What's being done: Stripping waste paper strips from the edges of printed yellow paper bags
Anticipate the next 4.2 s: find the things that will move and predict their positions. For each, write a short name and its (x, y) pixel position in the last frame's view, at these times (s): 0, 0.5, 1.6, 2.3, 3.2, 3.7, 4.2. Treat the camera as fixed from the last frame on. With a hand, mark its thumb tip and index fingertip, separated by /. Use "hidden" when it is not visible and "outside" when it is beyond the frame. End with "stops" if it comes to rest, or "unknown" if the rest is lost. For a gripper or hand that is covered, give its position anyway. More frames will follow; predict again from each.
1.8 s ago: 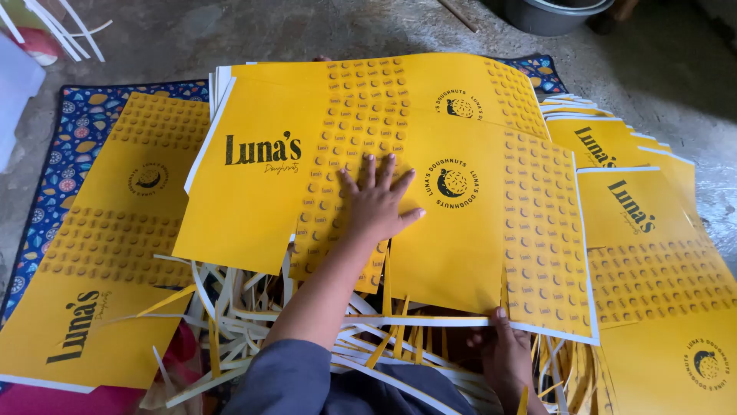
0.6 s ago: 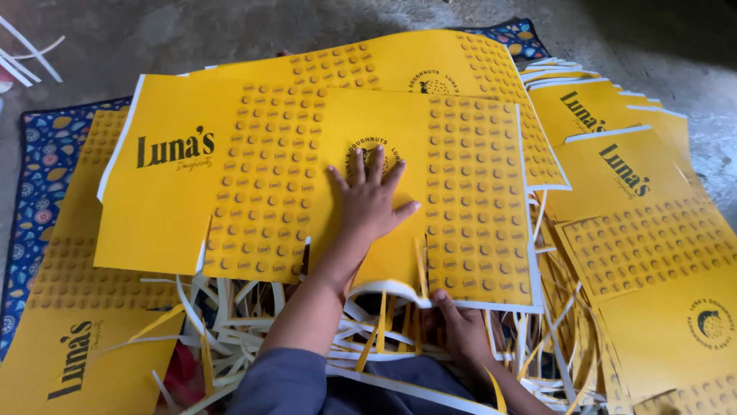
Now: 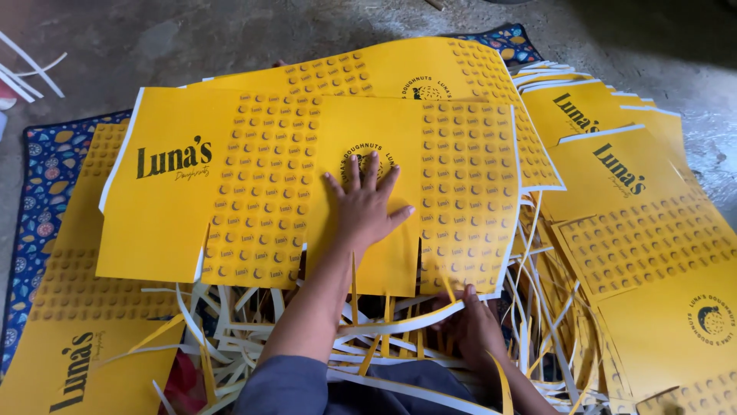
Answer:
yellow printed paper bag sheet: (313, 190) (313, 190) (313, 190) (312, 183) (315, 180) (315, 174) (320, 179)
white waste paper strip with yellow tabs: (426, 319) (443, 342) (436, 328) (445, 330) (435, 341) (442, 358) (438, 352)
left hand: (413, 206)/(396, 163) (413, 207)/(396, 164) (413, 208)/(396, 165) (405, 206)/(393, 167) (392, 217)/(391, 176) (391, 226)/(393, 182) (389, 228)/(393, 188)
right hand: (469, 287)/(447, 294) (471, 312)/(493, 336) (495, 285)/(474, 291) (500, 265)/(500, 269) (482, 278)/(475, 285) (490, 296)/(483, 305) (494, 259)/(490, 263)

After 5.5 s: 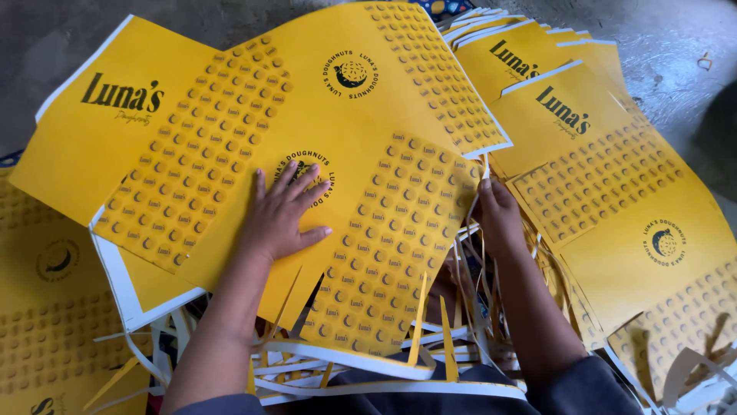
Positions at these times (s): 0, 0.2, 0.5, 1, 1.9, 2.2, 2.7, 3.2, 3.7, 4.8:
yellow printed paper bag sheet: (256, 184) (258, 181) (229, 187) (248, 202) (652, 181) (652, 179) (529, 167) stops
yellow printed paper bag sheet: (309, 63) (309, 63) (309, 63) (309, 63) (309, 63) (309, 63) (309, 63) (309, 63) (288, 140) (298, 142)
white waste paper strip with yellow tabs: (412, 371) (410, 368) (404, 343) (404, 343) hidden hidden hidden hidden hidden hidden
left hand: (329, 229)/(329, 184) (330, 229)/(330, 183) (325, 212)/(315, 170) (337, 207)/(328, 170) (361, 225)/(352, 187) (360, 224)/(352, 188) (341, 241)/(331, 203) (234, 287)/(210, 259) (209, 304)/(206, 295) (258, 314)/(266, 317)
right hand: (485, 183)/(472, 185) (483, 179)/(476, 185) (483, 210)/(492, 190) (452, 231)/(451, 236) (633, 303)/(630, 308) (628, 304)/(624, 307) (629, 300)/(676, 315) (545, 215)/(568, 195) (302, 276)/(283, 256) (361, 182)/(338, 179)

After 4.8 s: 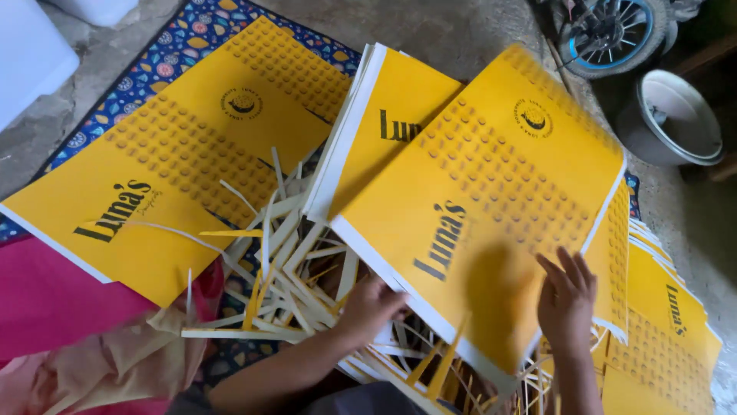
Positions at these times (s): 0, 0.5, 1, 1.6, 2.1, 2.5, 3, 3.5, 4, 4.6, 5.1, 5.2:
yellow printed paper bag sheet: (489, 196) (498, 205) (500, 206) (514, 213) (518, 205) (525, 213) (523, 225) (522, 228) (521, 237) (526, 237) (523, 229) (522, 228)
white waste paper strip with yellow tabs: (420, 305) (421, 318) (403, 310) (418, 298) (407, 283) (415, 306) (396, 306) (458, 326) (457, 331) (451, 327) (448, 331) (452, 333)
left hand: (407, 294)/(404, 299) (359, 266)/(362, 286) (350, 277)/(365, 291) (415, 302)/(414, 311) (405, 293)/(400, 295) (418, 303)/(401, 329) (414, 316)/(393, 341) (464, 294)/(466, 270) (481, 266)/(478, 228) stops
right hand: (555, 275)/(539, 258) (471, 264)/(477, 237) (472, 257)/(479, 231) (476, 251)/(481, 230) (497, 248)/(500, 227) (489, 241)/(497, 222) (488, 249)/(491, 231) (444, 321)/(417, 339) (434, 323)/(418, 339) (394, 328)/(385, 333) (401, 332)/(394, 343) (404, 334)/(398, 346)

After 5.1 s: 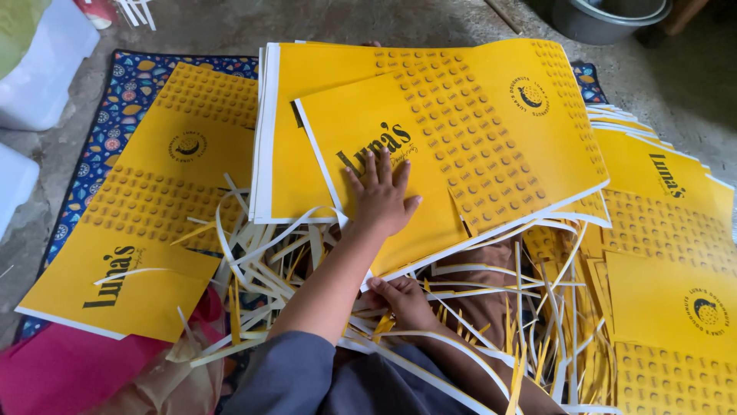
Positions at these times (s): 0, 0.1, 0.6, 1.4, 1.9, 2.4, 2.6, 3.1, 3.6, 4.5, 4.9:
yellow printed paper bag sheet: (461, 150) (459, 149) (475, 156) (466, 178) (464, 177) (459, 178) (450, 174) (448, 176) (460, 176) (472, 181) (468, 183)
white waste paper strip with yellow tabs: (415, 265) (416, 265) (427, 269) (425, 275) (432, 272) (434, 278) (435, 276) (436, 275) (434, 273) (436, 291) (443, 285)
left hand: (417, 195)/(405, 164) (417, 194)/(405, 163) (414, 195)/(405, 164) (459, 194)/(448, 157) (451, 197)/(443, 158) (303, 222)/(286, 206) (284, 252)/(266, 234) (290, 246)/(282, 251) (311, 232)/(294, 222) (471, 209)/(467, 174) (458, 213)/(458, 176)
right hand: (371, 281)/(370, 292) (372, 280)/(372, 293) (400, 271)/(387, 283) (440, 269)/(431, 277) (469, 270)/(454, 272) (475, 265)/(473, 271) (474, 262)/(467, 266) (474, 263)/(463, 272) (500, 266)/(476, 261) (473, 284)/(463, 298) (533, 285)/(506, 285)

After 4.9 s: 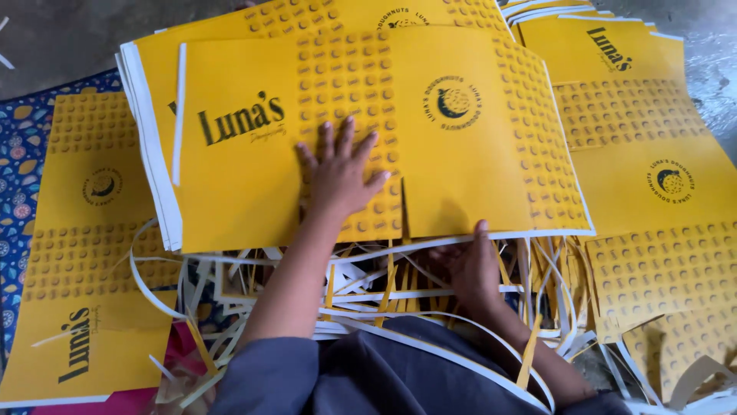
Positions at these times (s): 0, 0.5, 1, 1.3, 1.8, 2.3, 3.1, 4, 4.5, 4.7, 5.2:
yellow printed paper bag sheet: (386, 136) (319, 147) (300, 151) (299, 151) (222, 171) (225, 171) (218, 175) (216, 177) (211, 183) stops
white waste paper strip with yellow tabs: (397, 248) (384, 251) (393, 247) (408, 274) (373, 292) (362, 251) (372, 257) (366, 353) (364, 354) (362, 340) (362, 328)
left hand: (382, 174)/(372, 133) (354, 165)/(333, 127) (415, 153)/(401, 113) (414, 152)/(400, 115) (330, 181)/(321, 141) (346, 143)/(328, 107) (344, 158)/(329, 118) (343, 167)/(327, 127) (342, 170)/(327, 130) stops
right hand: (483, 221)/(460, 227) (440, 232)/(438, 243) (434, 233)/(430, 249) (437, 252)/(434, 268) (466, 247)/(443, 247) (410, 265)/(418, 288) (437, 243)/(417, 249) (406, 230)/(407, 245) (406, 232)/(408, 250) (422, 224)/(417, 246) (401, 214)/(404, 218)

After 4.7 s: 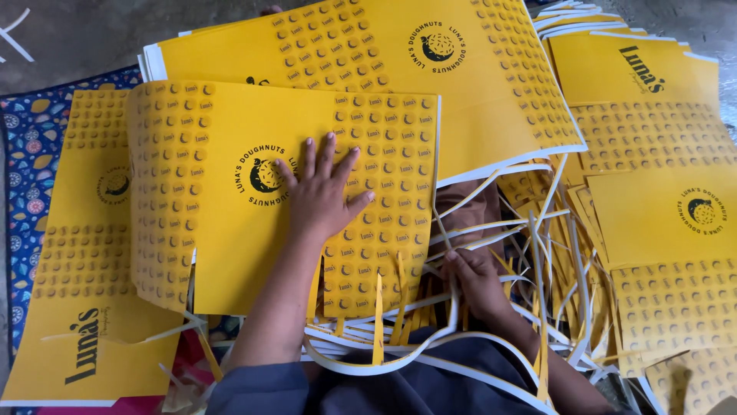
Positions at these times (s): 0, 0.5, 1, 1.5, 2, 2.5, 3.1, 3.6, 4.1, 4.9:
yellow printed paper bag sheet: (233, 202) (234, 203) (237, 200) (235, 194) (237, 192) (239, 186) stops
white waste paper strip with yellow tabs: (382, 368) (383, 355) (381, 339) (378, 346) (377, 344) (379, 342) (377, 341) (378, 345) (378, 348) (379, 342)
left hand: (370, 191)/(356, 149) (369, 192)/(355, 151) (368, 194)/(355, 151) (376, 202)/(363, 160) (376, 205)/(367, 161) stops
right hand: (448, 250)/(443, 272) (428, 238)/(430, 241) (431, 201)/(432, 226) (432, 213)/(436, 242) (434, 218)/(440, 248) (428, 215)/(436, 244) (434, 219)/(443, 247) (430, 217)/(434, 248) (440, 227)/(448, 254) (423, 224)/(429, 249)

